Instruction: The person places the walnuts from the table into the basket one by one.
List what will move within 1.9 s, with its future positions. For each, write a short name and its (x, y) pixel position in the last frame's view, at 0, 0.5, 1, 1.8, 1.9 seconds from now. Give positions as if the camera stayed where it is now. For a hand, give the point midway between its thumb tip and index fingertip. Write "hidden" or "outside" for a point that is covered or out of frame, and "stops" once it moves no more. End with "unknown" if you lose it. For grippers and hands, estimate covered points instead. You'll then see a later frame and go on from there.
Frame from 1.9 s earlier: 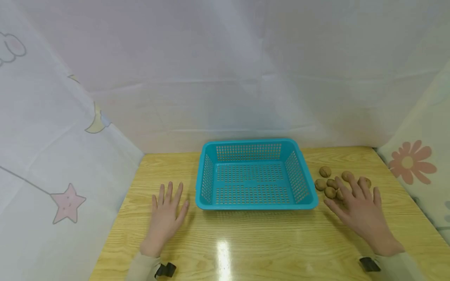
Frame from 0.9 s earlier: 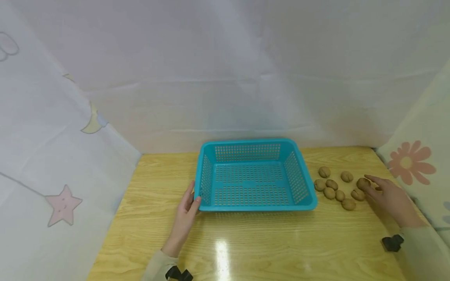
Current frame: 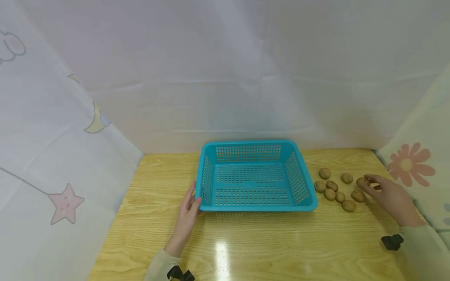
brown walnut: (362, 183) (352, 176) (327, 167) (290, 146) (283, 145)
right hand: (367, 182) (356, 177) (334, 169) (295, 148) (288, 147)

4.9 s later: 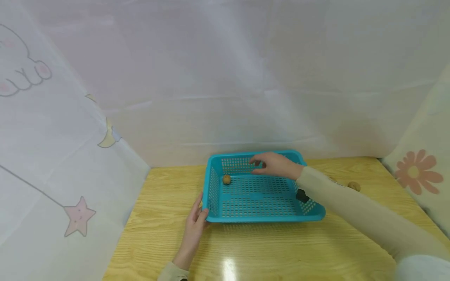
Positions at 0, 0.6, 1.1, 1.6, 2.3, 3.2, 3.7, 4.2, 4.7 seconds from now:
brown walnut: (354, 186) (354, 186) (354, 186) (354, 186) (353, 187) (352, 187) (347, 180) (333, 170) (301, 164)
right hand: (255, 170) (290, 172) (323, 177) (351, 183) (363, 187) (358, 187) (351, 180) (339, 172) (305, 165)

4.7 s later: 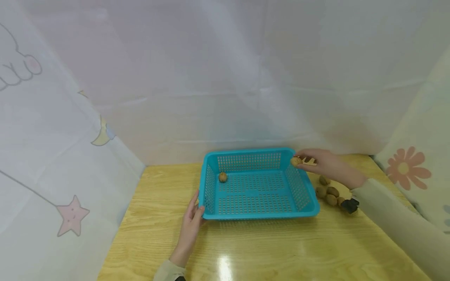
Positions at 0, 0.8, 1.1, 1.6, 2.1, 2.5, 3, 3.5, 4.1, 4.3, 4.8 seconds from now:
brown walnut: (296, 162) (252, 173) (246, 182) (248, 185) stops
right hand: (301, 163) (255, 176) (249, 184) (250, 181) (265, 172) (296, 172) (331, 180) (359, 193) (365, 203) (363, 202) (362, 196)

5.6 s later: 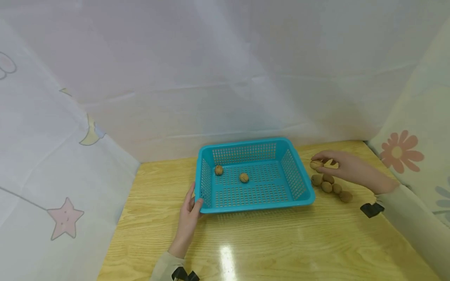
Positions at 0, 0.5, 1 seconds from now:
brown walnut: (316, 165) (284, 153) (258, 152)
right hand: (320, 165) (287, 155) (261, 155)

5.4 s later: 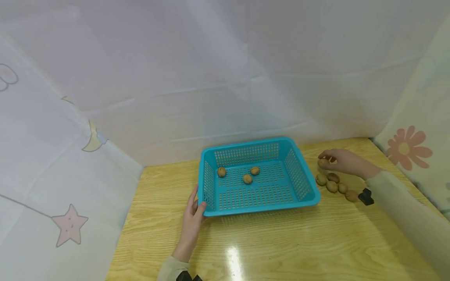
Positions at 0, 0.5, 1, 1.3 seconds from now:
brown walnut: (323, 162) (315, 161) (304, 156) (286, 155)
right hand: (325, 163) (318, 162) (307, 157) (289, 157)

